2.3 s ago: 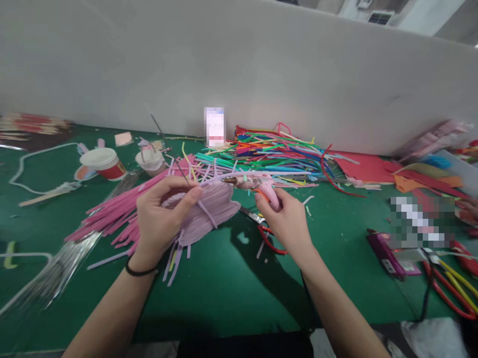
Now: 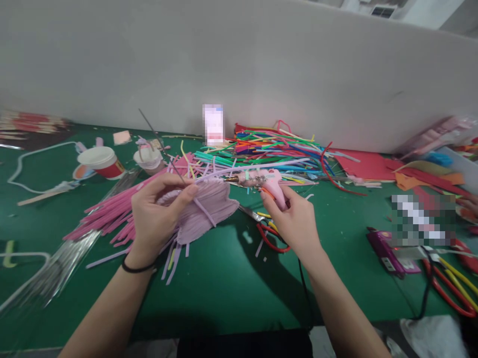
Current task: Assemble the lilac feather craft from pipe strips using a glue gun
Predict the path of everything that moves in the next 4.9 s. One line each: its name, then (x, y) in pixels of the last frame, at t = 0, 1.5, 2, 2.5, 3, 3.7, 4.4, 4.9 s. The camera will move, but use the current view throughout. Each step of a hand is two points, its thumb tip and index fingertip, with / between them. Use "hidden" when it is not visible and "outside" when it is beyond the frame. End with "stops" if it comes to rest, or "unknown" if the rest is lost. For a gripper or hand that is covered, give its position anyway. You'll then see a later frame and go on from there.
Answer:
lilac pipe-cleaner feather craft: (207, 208) (208, 213) (214, 218) (210, 216) (204, 212) (199, 206) (198, 214) (197, 215)
pink glue gun: (270, 183) (285, 200) stops
left hand: (195, 187)/(191, 185) (194, 192)/(189, 193) (201, 204)/(196, 203) (197, 200)/(191, 198) (187, 191)/(181, 190) (155, 181)/(150, 179) (204, 201)/(203, 191) (198, 203)/(208, 181)
right hand: (263, 193)/(266, 197) (368, 159)/(315, 164) (266, 218)/(254, 209) (257, 216)/(246, 212) (246, 212)/(231, 205) (238, 204)/(225, 198) (231, 206)/(212, 201) (229, 206)/(209, 204)

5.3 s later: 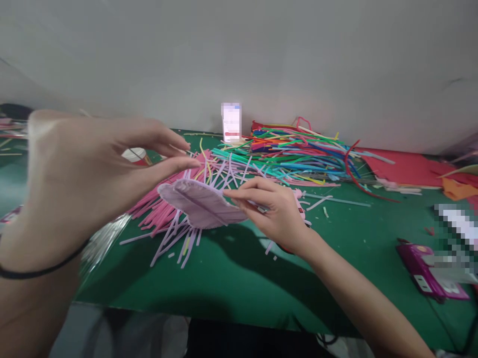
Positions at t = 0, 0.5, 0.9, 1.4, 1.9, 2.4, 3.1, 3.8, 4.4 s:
lilac pipe-cleaner feather craft: (203, 204) (209, 209) (209, 209) (209, 210) (208, 211) (207, 211) (215, 212) (251, 223) (246, 228)
right hand: (239, 200)/(221, 196) (237, 201)/(219, 196) (233, 204)/(215, 199) (233, 204)/(215, 201) (236, 203)/(217, 198) (233, 202)/(215, 200) (257, 191)/(235, 191) (273, 195)/(249, 203) (269, 210)/(254, 215)

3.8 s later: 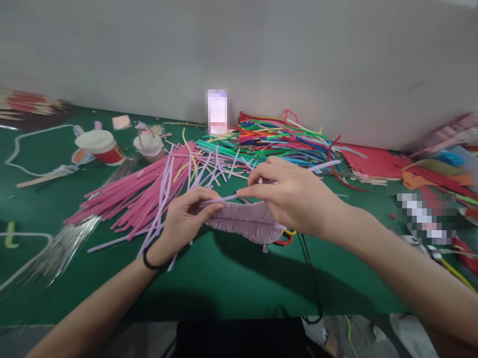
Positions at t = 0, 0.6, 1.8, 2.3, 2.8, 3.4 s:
lilac pipe-cleaner feather craft: (243, 220) (238, 225) (241, 228) (243, 228) (244, 233) (245, 235)
left hand: (223, 205)/(219, 204) (220, 213)/(219, 212) (234, 215)/(234, 212) (235, 216)/(236, 213) (235, 225)/(236, 221) (233, 224)/(236, 227)
right hand: (266, 190)/(240, 199) (262, 206)/(246, 211) (259, 210)/(246, 214) (265, 204)/(243, 213) (268, 214)/(251, 219) (262, 212)/(254, 224)

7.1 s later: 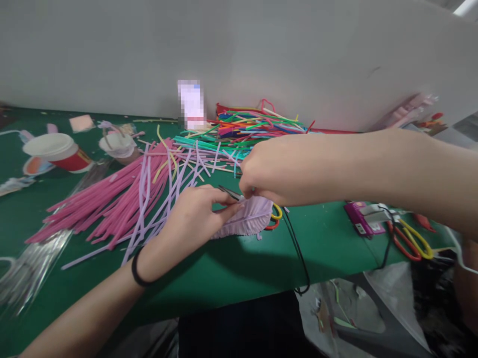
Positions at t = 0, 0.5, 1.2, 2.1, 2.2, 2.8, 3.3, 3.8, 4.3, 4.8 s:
lilac pipe-cleaner feather craft: (243, 218) (246, 218) (248, 218) (246, 217) (245, 217) (244, 221) (237, 220) (230, 164) (202, 173) (208, 182)
left hand: (240, 205)/(241, 208) (241, 208)/(240, 202) (246, 203)/(247, 202) (249, 202)/(247, 204) (249, 202)/(247, 203) (242, 203)/(243, 206) (238, 214)/(236, 196) (187, 196)/(186, 182) (203, 173)/(203, 162) (210, 183)/(210, 174)
right hand: (255, 185)/(263, 198) (259, 188)/(258, 199) (256, 191)/(254, 200) (270, 189)/(262, 201) (270, 189)/(263, 201) (255, 199)/(250, 204) (258, 199)/(256, 204) (273, 166)/(272, 172) (241, 190)/(236, 185) (239, 183)/(239, 184)

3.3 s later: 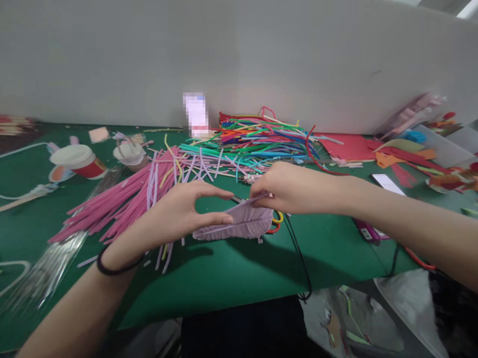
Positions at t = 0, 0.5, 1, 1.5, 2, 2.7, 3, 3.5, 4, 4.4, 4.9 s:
lilac pipe-cleaner feather craft: (235, 223) (228, 169) (203, 178) (208, 187) (208, 190) (210, 189) (211, 194) (212, 204) (215, 207) (213, 200) (194, 188)
left hand: (236, 216)/(235, 199) (186, 199)/(187, 187) (202, 178)/(204, 167) (210, 187)/(211, 178) (210, 190)/(210, 179) (211, 188)/(212, 179) (213, 193)/(215, 183) (219, 200)/(218, 182) (222, 206)/(217, 183) (220, 201)/(215, 184) (197, 199)/(212, 191)
right hand: (255, 202)/(254, 207) (268, 170)/(268, 176) (238, 194)/(235, 189) (238, 187)/(238, 188) (236, 195)/(239, 195) (236, 185)/(236, 190) (233, 194)/(237, 199) (235, 201)/(239, 203) (234, 175)/(227, 167) (236, 174)/(229, 162) (250, 177)/(246, 197)

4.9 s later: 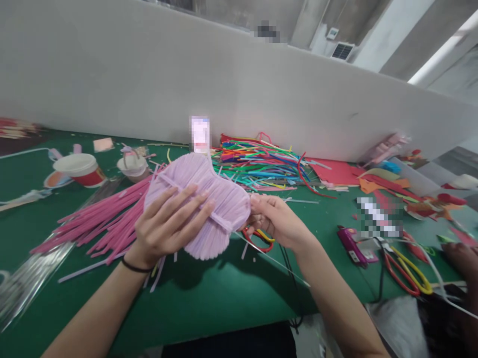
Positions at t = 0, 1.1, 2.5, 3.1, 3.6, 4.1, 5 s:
lilac pipe-cleaner feather craft: (198, 204) (190, 202) (198, 171) (196, 187) (196, 188) (198, 188) (217, 208)
left hand: (199, 214)/(213, 207) (197, 217)/(215, 217) (170, 184)/(179, 185) (210, 203)/(199, 188) (210, 204)/(197, 188) (211, 206)/(200, 188) (220, 211)/(218, 200)
right hand: (250, 197)/(245, 215) (254, 199)/(251, 211) (249, 200)/(247, 200) (243, 206)/(241, 210) (242, 206)/(241, 213) (239, 211)/(238, 217) (239, 211)/(241, 217)

